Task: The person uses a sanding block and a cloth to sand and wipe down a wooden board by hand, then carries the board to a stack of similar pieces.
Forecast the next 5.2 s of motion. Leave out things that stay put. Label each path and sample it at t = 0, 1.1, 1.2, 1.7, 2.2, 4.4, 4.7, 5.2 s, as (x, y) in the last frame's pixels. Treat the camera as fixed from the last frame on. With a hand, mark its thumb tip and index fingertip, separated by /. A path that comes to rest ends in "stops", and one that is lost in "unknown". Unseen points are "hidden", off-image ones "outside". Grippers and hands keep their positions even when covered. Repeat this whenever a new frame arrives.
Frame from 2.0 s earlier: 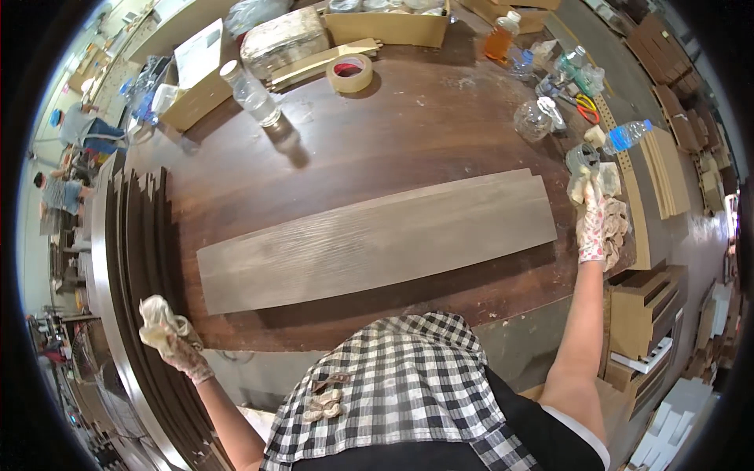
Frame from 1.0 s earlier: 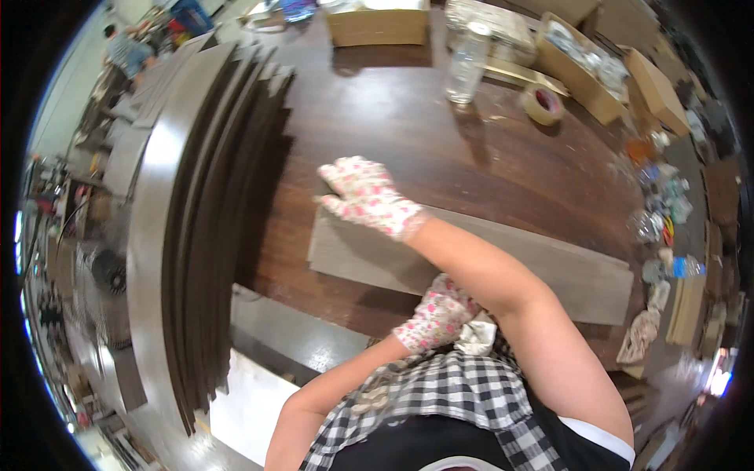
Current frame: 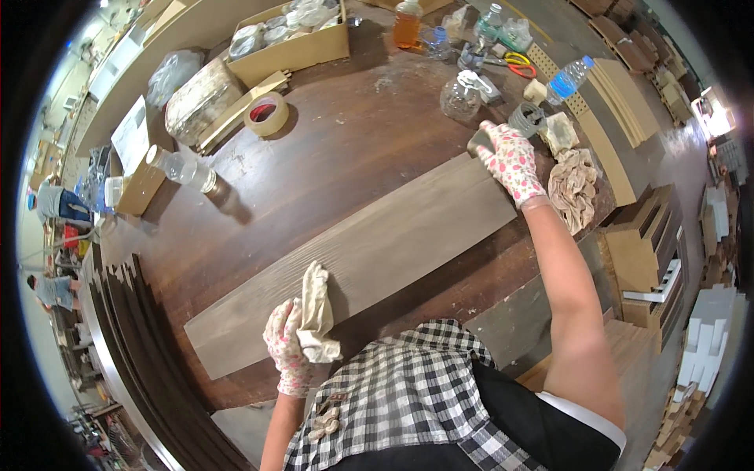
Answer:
sanding block: (482, 142) (514, 162) (518, 161) (468, 150) (380, 194) (300, 251) (438, 175) (498, 142)
white wiping cloth: (315, 312) (345, 214) (291, 234) (199, 318) (195, 396) (257, 287) (228, 290) (183, 314)
grey-brown wooden board: (365, 256) (365, 256) (365, 256) (365, 256) (332, 272) (102, 354) stops
grey-brown wooden board: hidden hidden hidden hidden (308, 282) (308, 282) (308, 282) (342, 275)
left hand: (310, 328)/(300, 311) (338, 226)/(323, 197) (289, 249)/(269, 225) (184, 325)/(196, 316) (193, 393)/(188, 387) (265, 330)/(252, 320) (228, 306)/(210, 296) (191, 325)/(191, 325)
right hand: (480, 150)/(488, 125) (525, 163)/(536, 154) (527, 161)/(540, 152) (474, 152)/(487, 132) (406, 193)/(393, 173) (302, 246)/(294, 234) (443, 175)/(452, 152) (506, 137)/(511, 131)

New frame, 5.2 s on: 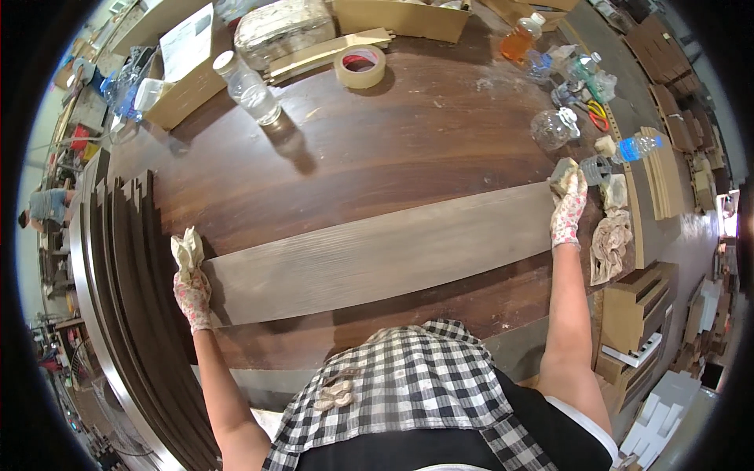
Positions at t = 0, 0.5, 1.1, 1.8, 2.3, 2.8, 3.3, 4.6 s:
sanding block: (563, 175) (575, 161) (573, 185) (382, 209) (194, 267) (425, 199) (560, 168) (544, 186)
white wiping cloth: (187, 253) (167, 277) (182, 333) (309, 304) (325, 319) (301, 306) (326, 274) (176, 321)
grey-brown wooden board: (383, 256) (388, 238) (386, 246) (382, 244) (382, 244) (382, 244) (382, 244) (361, 236)
left hand: (194, 268)/(194, 267) (167, 272)/(169, 264) (176, 334)/(165, 323) (306, 313)/(298, 304) (322, 320)/(315, 308) (296, 313)/(287, 310) (327, 288)/(310, 272) (173, 314)/(175, 312)
right hand: (574, 175)/(576, 170) (593, 167)/(585, 156) (589, 190)/(575, 174) (383, 219)/(377, 190) (198, 274)/(193, 254) (424, 211)/(425, 185) (567, 168)/(577, 155) (553, 194)/(550, 176)

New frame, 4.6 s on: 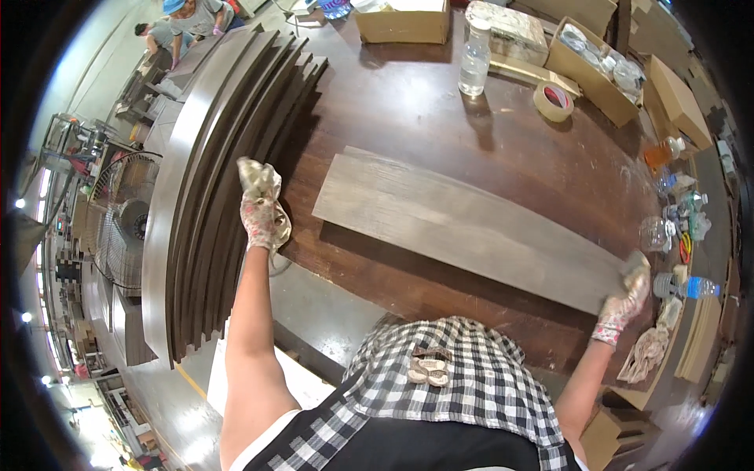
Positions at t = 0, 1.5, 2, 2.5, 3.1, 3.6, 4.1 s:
sanding block: (634, 266) (199, 240) (243, 175) (532, 213) (637, 271) (667, 284) (640, 285)
white wiping cloth: (263, 192) (198, 403) (143, 383) (474, 215) (305, 148) (271, 138) (214, 201)
grey-brown wooden board: (471, 230) (190, 223) (191, 100) stops
grey-brown wooden board: (395, 164) (395, 164) (395, 164) (395, 164) (489, 254) (515, 243) (496, 247)
left hand: (267, 184)/(267, 184) (192, 394)/(185, 390) (158, 371)/(143, 374) (457, 232)/(458, 208) (304, 159)/(299, 148) (298, 130)/(295, 109) (232, 205)/(230, 186)
right hand: (639, 274)/(641, 261) (195, 227)/(191, 216) (249, 159)/(243, 146) (541, 210)/(544, 196) (647, 273)/(650, 268) (666, 292)/(663, 272) (642, 284)/(649, 271)

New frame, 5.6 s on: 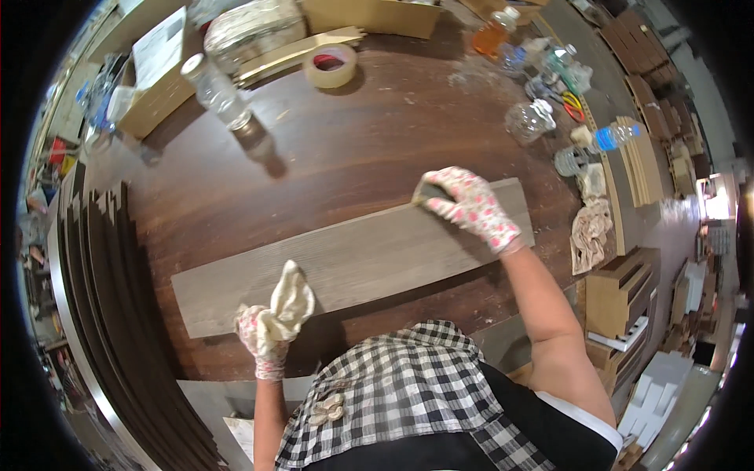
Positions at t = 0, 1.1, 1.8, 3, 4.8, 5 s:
sanding block: (430, 194) (540, 197) (410, 276) (186, 399) (491, 177) (536, 169)
white wiping cloth: (287, 304) (452, 198) (200, 289) outside (146, 295) (167, 285)
grey-brown wooden board: (359, 259) (359, 259) (340, 256) (173, 381) (67, 317) (67, 317)
grey-brown wooden board: hidden hidden hidden (327, 265) (327, 265) (353, 262)
left hand: (285, 317)/(269, 313) (445, 215)/(445, 172) (208, 301)/(197, 292) outside (150, 292)/(146, 280) (171, 300)/(159, 291)
right hand: (431, 204)/(432, 179) (552, 202)/(557, 194) (420, 269)/(410, 248) (184, 404)/(175, 383) (511, 177)/(507, 166) (543, 168)/(544, 160)

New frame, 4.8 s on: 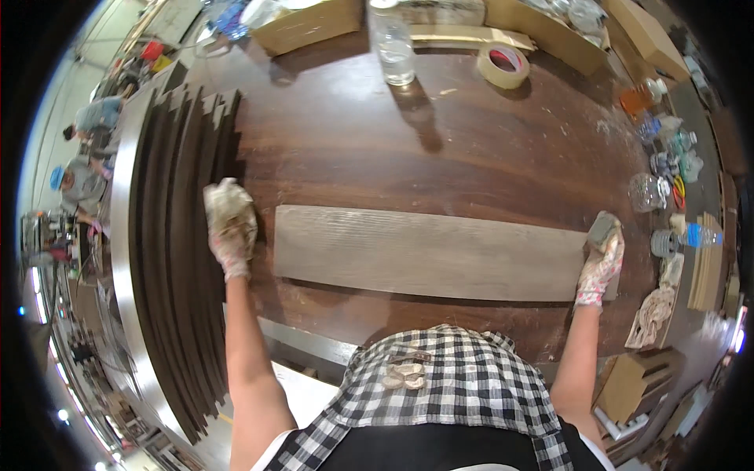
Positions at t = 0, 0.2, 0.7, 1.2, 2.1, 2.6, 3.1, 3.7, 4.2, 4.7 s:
sanding block: (603, 230) (638, 239) (640, 236) (644, 275) (409, 215) (300, 208) (606, 240) (620, 264) (624, 264) (613, 268)
white wiping cloth: (229, 210) (254, 207) (273, 205) (228, 256) (408, 306) (402, 310) (381, 299) (527, 259) (482, 246) (229, 226)
grey-brown wooden board: (442, 253) (461, 257) (474, 253) (456, 250) (445, 249) (445, 249) (445, 249) (445, 249) (445, 249) (450, 239)
left hand: (234, 208)/(234, 194) (253, 223)/(242, 210) (274, 210)/(269, 197) (239, 250)/(219, 237) (401, 312)/(401, 296) (392, 313)/(395, 300) (373, 296)/(368, 286) (521, 291)/(540, 262) (483, 267)/(498, 236) (246, 236)/(243, 230)
right hand: (620, 238)/(618, 225) (645, 241)/(647, 234) (653, 238)/(651, 229) (645, 277)/(647, 258) (406, 226)/(403, 200) (302, 220)/(298, 198) (603, 245)/(611, 230) (629, 275)/(635, 267) (633, 275)/(639, 268) (624, 277)/(620, 259)

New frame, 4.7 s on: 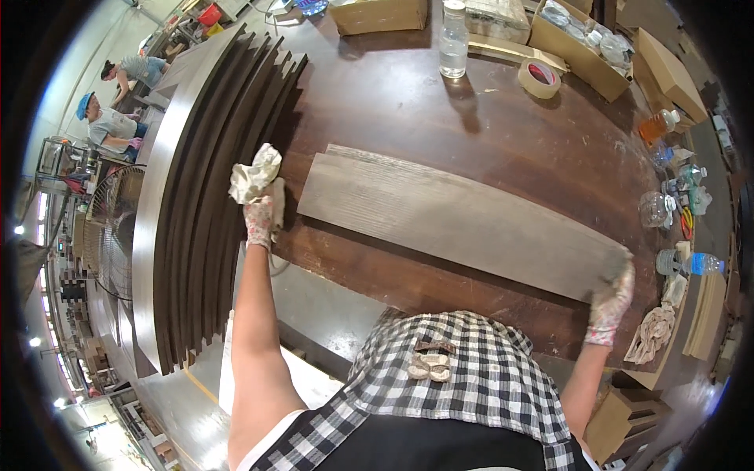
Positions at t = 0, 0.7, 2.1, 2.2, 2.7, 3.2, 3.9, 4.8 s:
sanding block: (616, 264) (535, 289) (322, 239) (318, 218) (310, 224) (417, 182) (489, 293) (501, 293)
white wiping cloth: (257, 179) (300, 224) (340, 289) (344, 296) (359, 294) (321, 221) (307, 199) (328, 239)
grey-brown wooden board: (465, 224) (471, 221) (129, 257) (129, 257) (129, 257) (129, 257) hidden hidden
grey-brown wooden board: hidden hidden (409, 220) (409, 220) (409, 220) (409, 220) (496, 244) (496, 252)
left hand: (271, 190)/(269, 186) (304, 213)/(305, 195) (357, 312)/(351, 291) (362, 316)/(355, 293) (373, 318)/(363, 295) (351, 249)/(327, 218) (316, 220)/(313, 204) (343, 259)/(343, 229)
right hand: (626, 270)/(623, 257) (549, 279)/(536, 268) (323, 242)/(314, 219) (317, 231)/(311, 211) (314, 237)/(306, 221) (421, 175)/(420, 158) (501, 282)/(486, 269) (517, 289)/(503, 264)

